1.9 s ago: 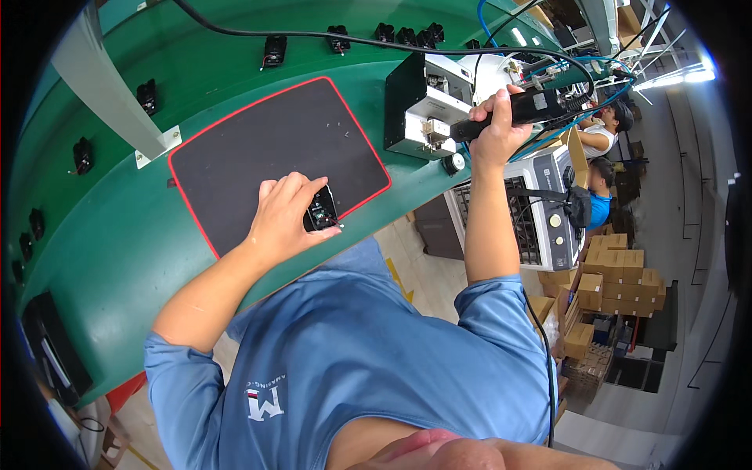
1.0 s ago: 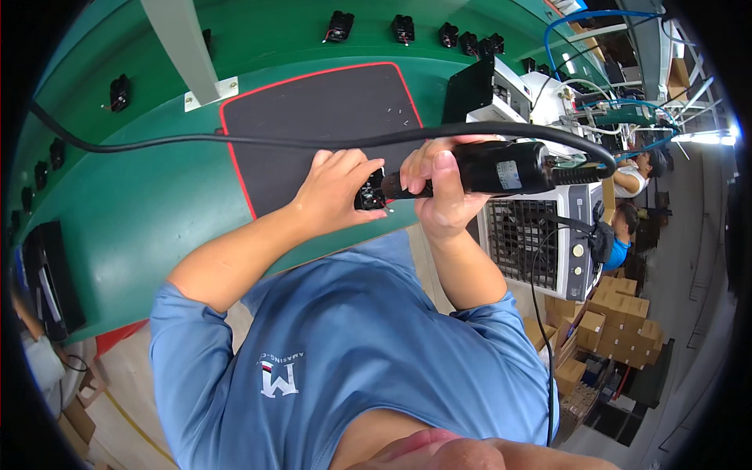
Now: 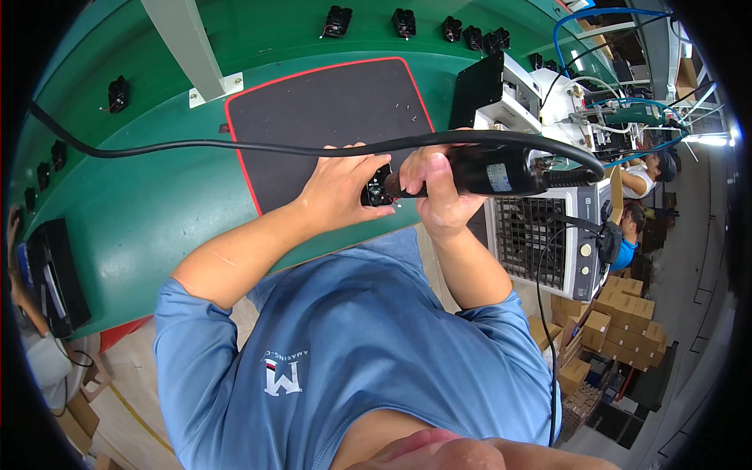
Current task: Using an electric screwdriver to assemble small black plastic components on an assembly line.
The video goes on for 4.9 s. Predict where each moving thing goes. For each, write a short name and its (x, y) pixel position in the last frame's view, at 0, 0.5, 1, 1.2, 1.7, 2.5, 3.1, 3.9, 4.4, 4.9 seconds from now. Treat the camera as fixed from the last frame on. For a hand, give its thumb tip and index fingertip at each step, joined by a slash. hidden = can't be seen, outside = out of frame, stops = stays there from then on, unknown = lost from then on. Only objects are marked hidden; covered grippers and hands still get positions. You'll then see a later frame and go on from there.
black electric screwdriver: (476, 172) (469, 166) (573, 209) (549, 216) (533, 222) (566, 135) (567, 136) (538, 168) (486, 168) (477, 172)
small black plastic component: (377, 188) (375, 185) (373, 156) (303, 53) (233, 30) stops
small black plastic component: (337, 21) (337, 21) (337, 21) (337, 21) (327, 21) (395, 179) (380, 178) (375, 179) stops
left hand: (383, 210)/(390, 158) (383, 211)/(387, 162) (357, 172)/(370, 117) (294, 73)/(298, 28) (301, 54)/(320, 9) (360, 205)/(382, 158) (365, 207)/(380, 159) (374, 205)/(380, 150) stops
right hand: (424, 158)/(446, 132) (404, 161)/(427, 139) (556, 195)/(569, 169) (534, 202)/(544, 183) (523, 209)/(530, 197) (554, 114)/(563, 109) (548, 118)/(559, 109) (518, 147)/(530, 124) (438, 151)/(464, 130) (427, 157)/(448, 144)

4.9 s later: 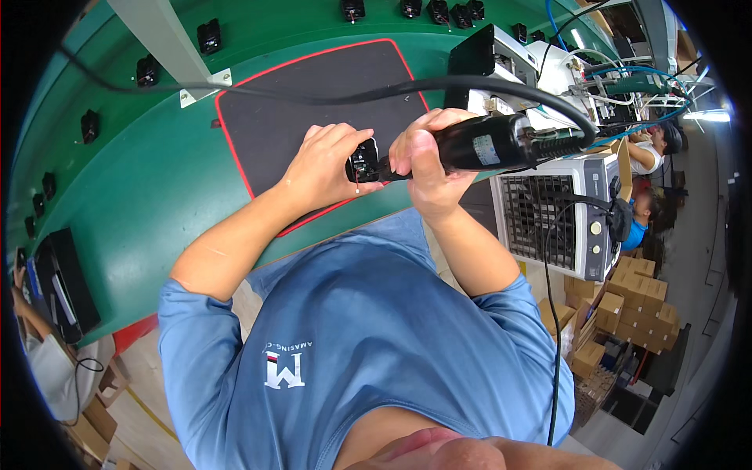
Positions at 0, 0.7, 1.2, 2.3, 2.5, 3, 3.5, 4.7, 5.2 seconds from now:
black electric screwdriver: (468, 146) (582, 111) (552, 113) (450, 142) (434, 114) (554, 156) (539, 175) (560, 112) (486, 149)
small black plastic component: (362, 161) (369, 163) (366, 163) (358, 166) (356, 163) (353, 116) (228, 22) stops
small black plastic component: (351, 8) (351, 8) (351, 8) (351, 8) (351, 8) (351, 8) (351, 8) (364, 168) (366, 169)
left hand: (371, 188)/(372, 132) (366, 191)/(372, 136) (364, 194)/(369, 136) (369, 196)/(372, 139) (367, 194)/(370, 138) (347, 138)/(355, 83) (294, 40)/outside (370, 196)/(365, 138) (376, 198)/(373, 140)
right hand: (413, 134)/(434, 119) (567, 88)/(575, 85) (534, 97)/(541, 86) (386, 137)/(411, 113) (370, 122)/(390, 95) (548, 140)/(553, 124) (523, 162)/(527, 152) (539, 93)/(547, 85) (439, 136)/(465, 108)

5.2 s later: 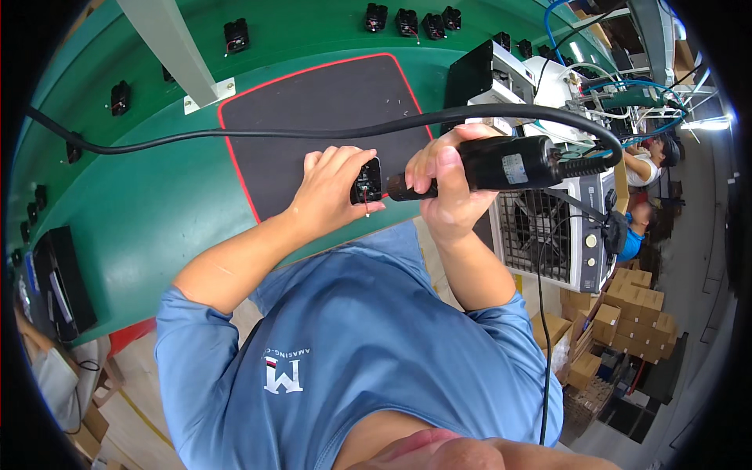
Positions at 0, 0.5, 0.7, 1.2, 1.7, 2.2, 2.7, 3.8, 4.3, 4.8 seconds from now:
black electric screwdriver: (484, 164) (469, 167) (467, 168) (576, 146) (572, 120) (560, 124) (574, 117) (456, 157) (445, 146) (560, 203)
small black plastic component: (367, 181) (366, 181) (366, 180) (365, 181) (364, 181) (364, 181) (365, 181) (367, 183) (367, 184) (317, 66)
right hand: (439, 151)/(465, 124) (422, 154)/(446, 131) (412, 158)/(442, 138) (556, 123)/(566, 106) (556, 100)/(566, 95) (544, 102)/(555, 97) (559, 98)/(567, 93) (398, 147)/(426, 122) (381, 145)/(403, 127) (554, 188)/(560, 171)

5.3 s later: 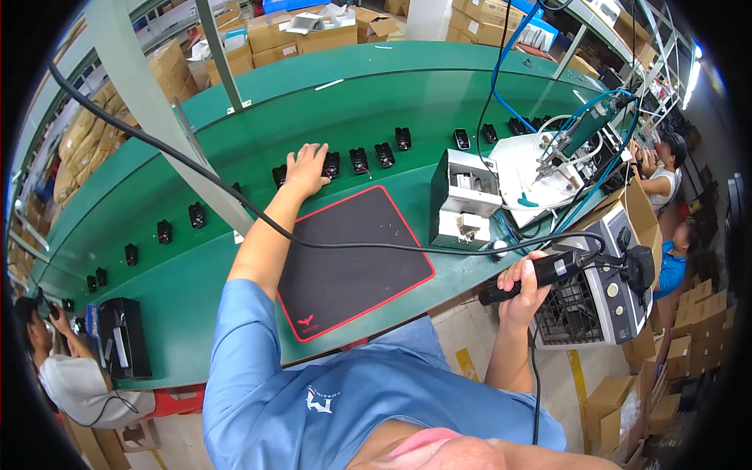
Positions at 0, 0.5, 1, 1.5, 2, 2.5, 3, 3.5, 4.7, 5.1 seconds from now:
black electric screwdriver: (537, 275) (537, 200) (526, 194) (528, 181) (494, 219) (412, 264) (408, 265) (409, 268) (416, 278) (417, 282)
small black plastic component: (330, 164) (367, 247) (365, 289) (358, 291) (351, 293) stops
left hand: (324, 183)/(324, 145) (360, 264)/(361, 219) (373, 319)/(377, 277) (372, 317)/(376, 274) (374, 318)/(375, 274) stops
right hand: (527, 264)/(531, 253) (516, 188)/(527, 176) (505, 183)/(514, 173) (514, 168)/(520, 161) (468, 210)/(477, 194) (373, 268)/(386, 245) (371, 273)/(381, 251) (368, 278)/(377, 258) (371, 285)/(389, 274) (373, 285)/(389, 279)

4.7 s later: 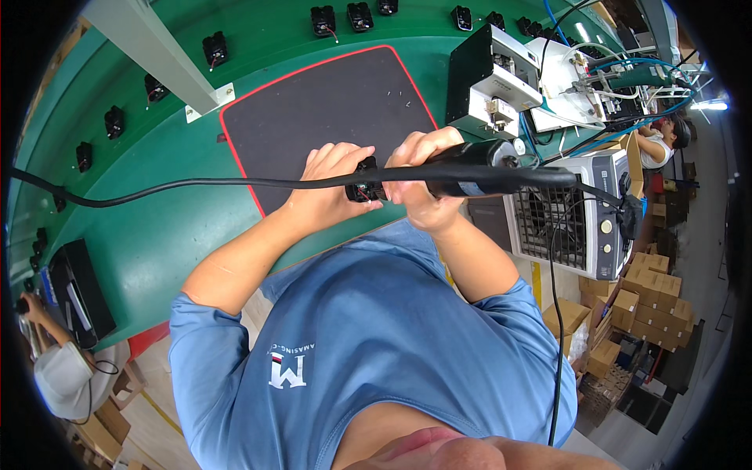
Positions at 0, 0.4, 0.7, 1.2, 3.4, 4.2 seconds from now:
black electric screwdriver: (461, 170) (461, 175) (467, 177) (483, 180) (434, 163) (556, 169)
small black plastic component: (364, 180) (363, 179) (361, 178) (364, 179) (364, 184) (250, 28)
left hand: (370, 206)/(372, 150) (370, 205)/(371, 150) (369, 203)/(369, 150) (372, 205)/(374, 150) (374, 209)/(374, 153) (258, 49)/(258, 19)
right hand: (394, 171)/(421, 158) (397, 172)/(421, 165) (410, 177)/(430, 142) (430, 178)/(449, 149) (381, 151)/(390, 137) (546, 155)/(549, 141)

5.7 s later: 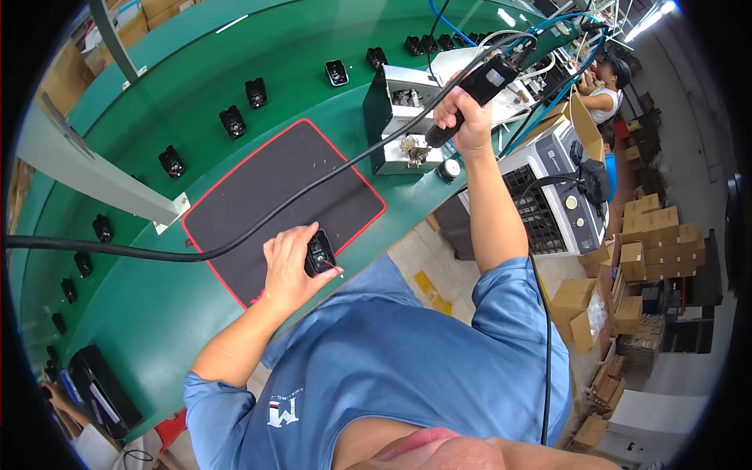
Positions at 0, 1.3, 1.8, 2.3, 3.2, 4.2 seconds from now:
black electric screwdriver: (476, 92) (390, 217) (387, 222) (376, 225) (382, 239) (495, 108)
right hand: (453, 93)/(453, 80) (351, 218)/(359, 188) (342, 228)/(354, 207) (335, 233)/(340, 219) (343, 246)/(350, 208) (473, 92)/(482, 82)

